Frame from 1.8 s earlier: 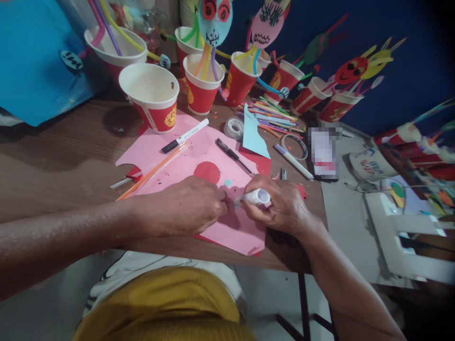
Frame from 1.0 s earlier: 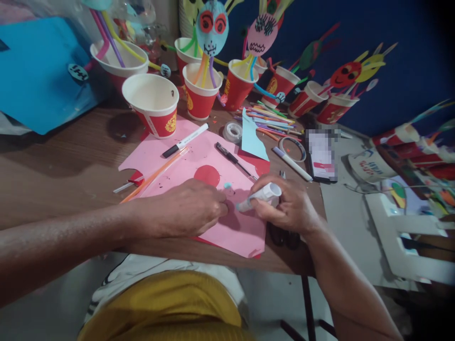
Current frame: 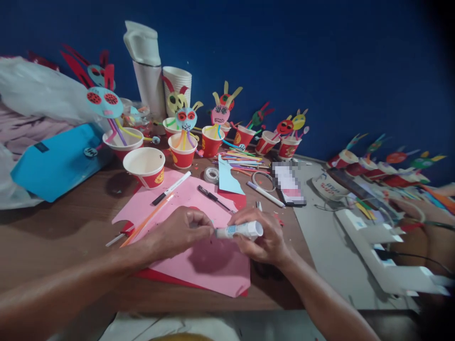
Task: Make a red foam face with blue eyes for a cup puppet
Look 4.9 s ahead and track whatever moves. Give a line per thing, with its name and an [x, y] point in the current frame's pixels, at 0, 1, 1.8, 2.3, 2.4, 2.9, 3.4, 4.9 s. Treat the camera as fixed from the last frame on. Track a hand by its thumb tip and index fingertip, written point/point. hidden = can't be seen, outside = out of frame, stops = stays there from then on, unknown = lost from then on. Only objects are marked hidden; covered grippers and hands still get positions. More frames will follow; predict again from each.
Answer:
white glue tube: [240, 230] [247, 203] [244, 207] [243, 210] [242, 210] [243, 211] [236, 206] [212, 216]
left hand: [210, 231]/[210, 238] [206, 236]/[211, 241] [205, 234]/[211, 233] [202, 235]/[207, 233] [202, 235]/[209, 233] [208, 231]/[215, 229] [196, 218]/[206, 215] [211, 214]/[211, 211]
right hand: [236, 238]/[235, 229] [252, 199]/[250, 199] [246, 204]/[244, 204] [245, 206]/[242, 206] [245, 207]/[242, 206] [245, 206]/[243, 207] [239, 210]/[238, 202] [221, 227]/[220, 236]

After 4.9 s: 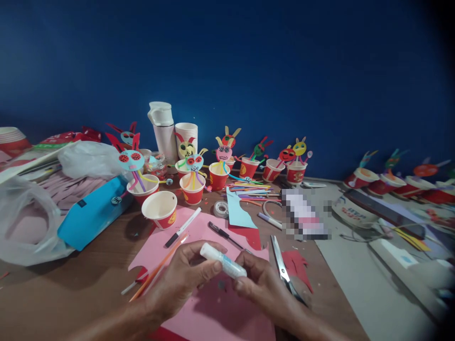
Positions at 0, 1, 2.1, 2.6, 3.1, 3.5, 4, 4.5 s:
left hand: [222, 260]/[222, 255] [222, 261]/[221, 257] [220, 264]/[221, 255] [220, 262]/[222, 252] [221, 263]/[224, 253] [221, 263]/[224, 252] [220, 255]/[221, 243] [207, 239]/[215, 239]
right hand: [234, 274]/[235, 285] [237, 270]/[235, 285] [236, 274]/[237, 276] [234, 274]/[240, 275] [235, 270]/[238, 273] [239, 263]/[237, 286] [239, 262]/[240, 260] [238, 266]/[237, 261]

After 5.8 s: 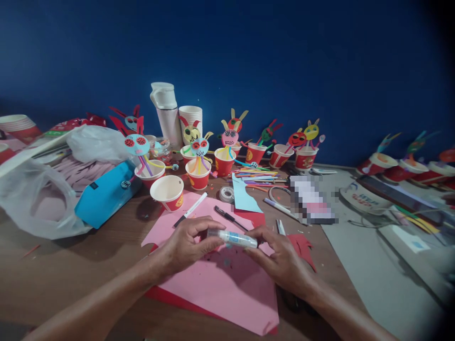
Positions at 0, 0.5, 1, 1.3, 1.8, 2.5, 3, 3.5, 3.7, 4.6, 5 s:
white glue tube: [237, 239] [235, 245] [204, 225] [158, 223] [157, 228] stops
left hand: [222, 238]/[226, 232] [226, 247]/[233, 243] [194, 227]/[201, 220] [151, 234]/[154, 223] [156, 240]/[159, 230] [214, 259]/[215, 267] [215, 260]/[215, 268] [217, 257]/[217, 263] [217, 256]/[217, 262] [220, 260]/[223, 263] [222, 258]/[223, 265]
right hand: [247, 246]/[246, 243] [245, 253]/[244, 248] [252, 237]/[244, 226] [241, 249]/[233, 238] [241, 247]/[235, 246] [232, 257]/[229, 257] [233, 256]/[226, 255] [230, 257]/[230, 258] [230, 257]/[228, 258] [231, 256]/[226, 257] [231, 258]/[228, 261]

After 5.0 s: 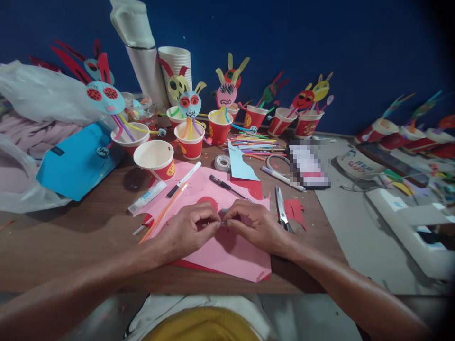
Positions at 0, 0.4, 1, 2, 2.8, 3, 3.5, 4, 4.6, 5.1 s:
small blue foam eye: hidden [227, 217] [228, 215] [242, 239] [244, 204] [240, 208] [238, 208] [239, 208] hidden hidden
red foam circle: [207, 203] [207, 203] [207, 203] [207, 203] [207, 203] [207, 203] [213, 232] [212, 225] [211, 215] [212, 218]
pink foam sheet: [208, 219] [208, 219] [208, 219] [208, 219] [208, 219] [208, 219] [213, 232] [212, 223] [210, 215] [208, 215]
left hand: [218, 224]/[219, 229] [217, 224]/[217, 230] [225, 221]/[224, 226] [245, 241]/[237, 243] [206, 263]/[208, 229] [210, 275]/[213, 237] [208, 282]/[215, 242] [215, 266]/[215, 233] [220, 255]/[218, 227] [212, 238]/[215, 215]
right hand: [227, 223]/[224, 226] [232, 215]/[227, 218] [233, 218]/[229, 221] [242, 234]/[242, 237] [245, 204]/[245, 205] [241, 208]/[240, 209] [239, 209]/[238, 210] [242, 204]/[241, 206] [245, 213]/[241, 211] [245, 212]/[242, 211]

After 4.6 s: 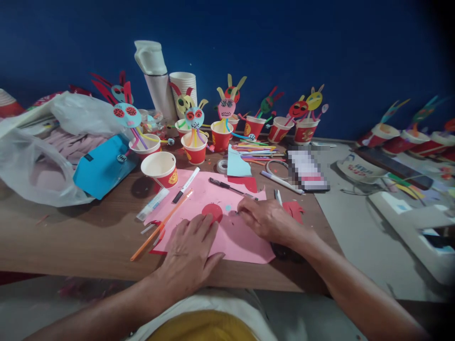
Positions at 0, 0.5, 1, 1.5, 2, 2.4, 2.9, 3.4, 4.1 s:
small blue foam eye: hidden hidden [237, 212] [219, 221] [210, 224] stops
red foam circle: [212, 213] [212, 215] [215, 228] stops
left hand: [220, 250]/[218, 225] [212, 233]/[216, 213] [222, 272]/[220, 237] [223, 290]/[218, 247] [222, 291]/[217, 252] [222, 289]/[216, 253] [222, 289]/[216, 253] [221, 286]/[216, 252] [219, 278]/[215, 243]
right hand: [243, 211]/[239, 210] [243, 211]/[240, 210] [243, 211]/[238, 211] [226, 215]/[224, 221] [212, 218]/[216, 224] [213, 219]/[217, 223] [213, 218]/[218, 221] [213, 219]/[217, 216] [217, 214]/[219, 215]

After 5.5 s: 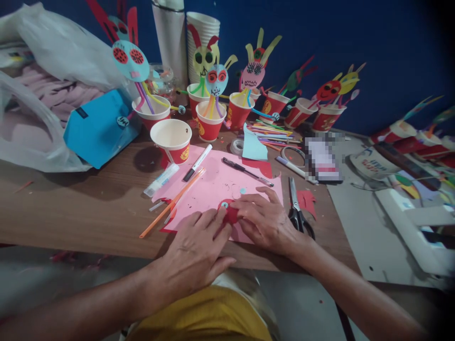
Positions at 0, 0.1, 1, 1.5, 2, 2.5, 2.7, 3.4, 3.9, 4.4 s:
small blue foam eye: [243, 191] [243, 191] [244, 190] [243, 189] [243, 218] [242, 247] [239, 242] [243, 226] [242, 210] [237, 207]
left hand: [234, 257]/[230, 227] [233, 256]/[232, 226] [228, 252]/[231, 226] [228, 252]/[232, 226] [228, 241]/[236, 246] [242, 247]/[230, 256] [237, 243]/[232, 250] [230, 241]/[235, 246] [238, 249]/[240, 236] [239, 248]/[239, 234]
right hand: [242, 218]/[234, 215] [247, 215]/[241, 214] [253, 190]/[248, 189] [249, 191]/[248, 192] [251, 220]/[249, 222] [255, 251]/[251, 255] [252, 238]/[249, 238] [248, 224]/[248, 229] [246, 208]/[249, 214] [242, 204]/[249, 211]

